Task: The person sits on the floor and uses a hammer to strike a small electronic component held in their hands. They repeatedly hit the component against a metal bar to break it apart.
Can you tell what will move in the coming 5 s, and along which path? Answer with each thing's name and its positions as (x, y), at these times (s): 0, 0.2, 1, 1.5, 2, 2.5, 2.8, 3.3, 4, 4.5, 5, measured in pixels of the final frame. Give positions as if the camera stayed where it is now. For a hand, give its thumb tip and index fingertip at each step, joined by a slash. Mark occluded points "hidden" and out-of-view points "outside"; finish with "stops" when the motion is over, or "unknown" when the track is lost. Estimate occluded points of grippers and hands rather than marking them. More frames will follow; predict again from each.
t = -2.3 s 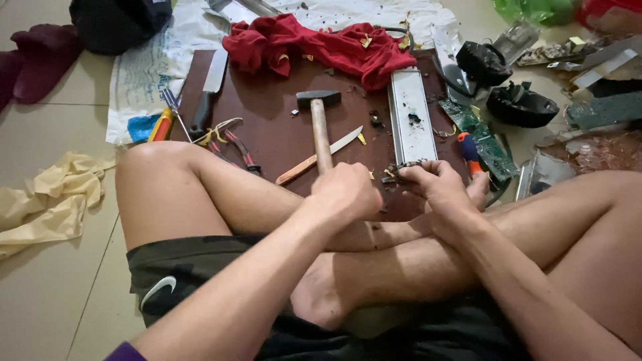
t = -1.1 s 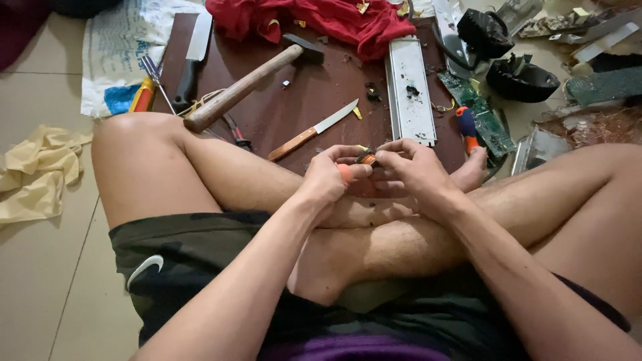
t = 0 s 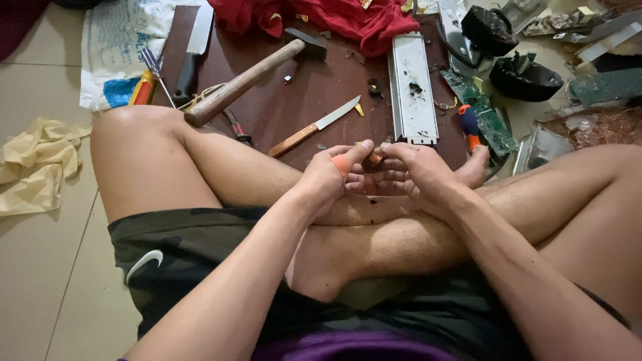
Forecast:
small copper coil component: (374, 158) (376, 156) (379, 155) (368, 163) (368, 168) (374, 168) (375, 165) (372, 158) (373, 155) (371, 156) (358, 157)
left hand: (374, 139)/(369, 149) (378, 139)/(376, 158) (389, 170)/(376, 156) (382, 181)/(374, 159) (384, 187)/(377, 164) (381, 188)/(382, 165) (386, 180)/(380, 164) (374, 141)/(375, 155) (368, 152)/(374, 144) (362, 159)/(374, 149) (350, 158)/(359, 161)
right hand: (377, 145)/(372, 152) (376, 140)/(374, 152) (389, 134)/(384, 156) (382, 157)/(375, 147) (384, 171)/(379, 164) (386, 167)/(387, 165) (389, 156)/(391, 154) (374, 167)/(373, 142) (383, 163)/(380, 140) (388, 160)/(384, 140) (376, 162)/(365, 143)

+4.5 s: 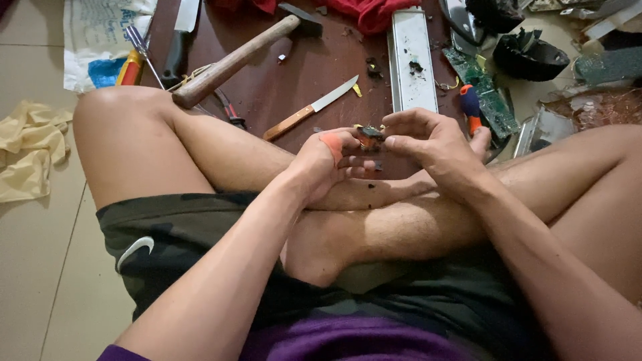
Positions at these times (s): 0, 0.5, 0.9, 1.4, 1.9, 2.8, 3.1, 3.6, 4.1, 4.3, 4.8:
wooden-handled hammer: (249, 49) (249, 49) (249, 49) (249, 49) (249, 49) (249, 49) (249, 49) (249, 49) (249, 49) (249, 49) (277, 38)
small copper coil component: (370, 138) (356, 139) (364, 142) (369, 135) (370, 136) (366, 134) (367, 131) (366, 128) (391, 114) (414, 83) (418, 77)
left hand: (361, 142)/(373, 131) (348, 140)/(358, 144) (359, 135)/(372, 149) (381, 143)/(373, 146) (376, 145)/(376, 145) (360, 130)/(372, 142) (361, 125)/(374, 144) (359, 123)/(368, 149) (365, 121)/(370, 156) (353, 117)/(336, 123) (293, 64)/(276, 63)
right hand: (387, 142)/(384, 121) (375, 145)/(363, 124) (374, 145)/(363, 141) (380, 137)/(378, 134) (381, 137)/(378, 135) (387, 127)/(374, 126) (385, 132)/(379, 123) (374, 142)/(371, 115) (390, 123)/(394, 110) (407, 90)/(418, 83) (433, 68)/(434, 74)

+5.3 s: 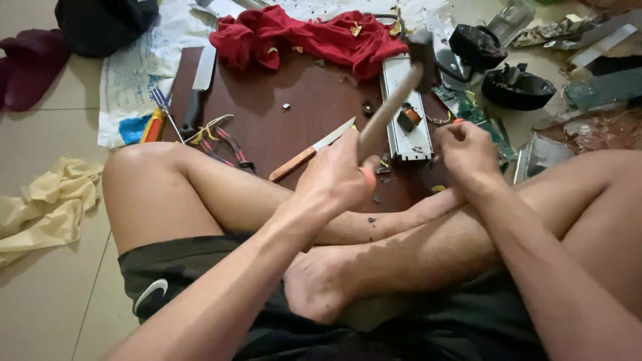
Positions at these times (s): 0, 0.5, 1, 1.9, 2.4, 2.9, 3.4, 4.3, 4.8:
wooden-handled hammer: (389, 108) (381, 121) (396, 120) (374, 126) (345, 140) (342, 137) (389, 121) (422, 73) (380, 102)
small copper coil component: (408, 118) (408, 118) hidden hidden (447, 78) (436, 42) (394, 106) stops
left hand: (375, 161)/(360, 152) (365, 177)/(353, 172) (378, 161)/(369, 147) (365, 177)/(353, 183) (349, 166)/(340, 181) (346, 163)/(339, 179) (378, 170)/(363, 173) (398, 145)/(381, 139) (370, 155)/(355, 160)
right hand: (438, 133)/(438, 132) (448, 137)/(444, 134) (446, 137)/(440, 135) (447, 138)/(439, 135) (461, 98)/(460, 95) (439, 76)/(445, 72) (427, 151)/(439, 124) (459, 148)/(455, 131) (436, 130)/(443, 111)

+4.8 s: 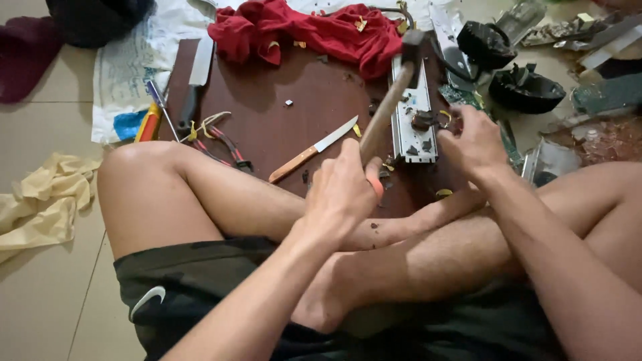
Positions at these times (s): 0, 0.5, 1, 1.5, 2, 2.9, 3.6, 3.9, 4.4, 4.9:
wooden-handled hammer: (386, 108) (322, 111) (339, 148) (339, 148) (339, 148) (339, 148) (339, 148) (346, 136) (356, 133) (376, 146)
small copper coil component: (423, 120) (423, 120) (375, 132) (372, 163) (361, 198) (376, 186) (395, 159) (415, 120) (418, 126) (418, 126)
left hand: (375, 164)/(359, 168) (330, 144)/(313, 142) (370, 171)/(364, 155) (381, 154)/(373, 160) (382, 173)/(387, 182) (386, 187)/(381, 170) (379, 192)/(378, 194) (360, 159)/(335, 138) (372, 168)/(364, 175) (379, 194)/(366, 176)
right hand: (441, 135)/(449, 115) (425, 128)/(424, 122) (384, 149)/(383, 125) (379, 169)/(382, 145) (368, 181)/(364, 180) (390, 175)/(385, 172) (401, 160)/(404, 144) (417, 123)/(417, 113) (429, 149)/(433, 142) (432, 144)/(441, 135)

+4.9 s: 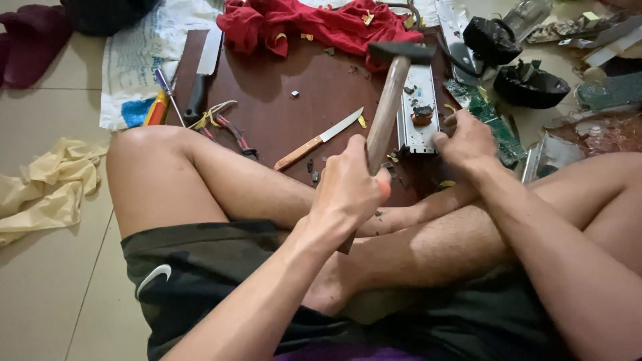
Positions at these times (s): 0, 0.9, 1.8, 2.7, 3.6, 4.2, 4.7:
wooden-handled hammer: (381, 128) (398, 90) (389, 115) (382, 122) (378, 125) (392, 132) (440, 57)
small copper coil component: (421, 115) (421, 115) (434, 120) (424, 113) (418, 111) (426, 111) hidden
left hand: (383, 174)/(371, 158) (385, 129)/(369, 150) (382, 146)/(370, 173) (377, 154)/(366, 182) (371, 156)/(362, 185) (385, 166)/(366, 181) (436, 96)/(405, 99)
right hand: (436, 132)/(444, 124) (432, 137)/(438, 136) (436, 112)/(442, 111) (430, 127)/(436, 113) (424, 111)/(430, 104) (422, 117)/(431, 109) (444, 131)/(450, 121)

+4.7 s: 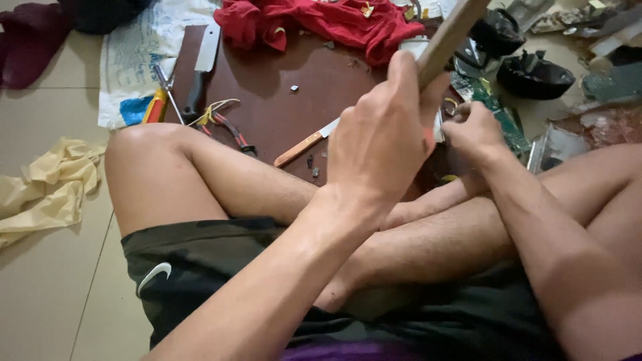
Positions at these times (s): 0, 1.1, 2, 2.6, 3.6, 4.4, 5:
wooden-handled hammer: (441, 50) (258, 105) (370, 126) (384, 128) (416, 93) (327, 98) (327, 117)
small copper coil component: hidden (299, 164) (426, 114) (425, 113) (427, 115) (427, 114) (388, 141)
left hand: (437, 90)/(406, 94) (266, 111)/(275, 138) (363, 161)/(347, 179) (378, 164)/(356, 181) (404, 143)/(377, 155) (324, 118)/(308, 122) (395, 143)/(382, 142)
right hand: (446, 126)/(453, 115) (314, 181)/(299, 154) (410, 125)/(433, 98) (414, 124)/(434, 110) (416, 136)/(436, 122) (411, 118)/(422, 104) (387, 152)/(389, 129)

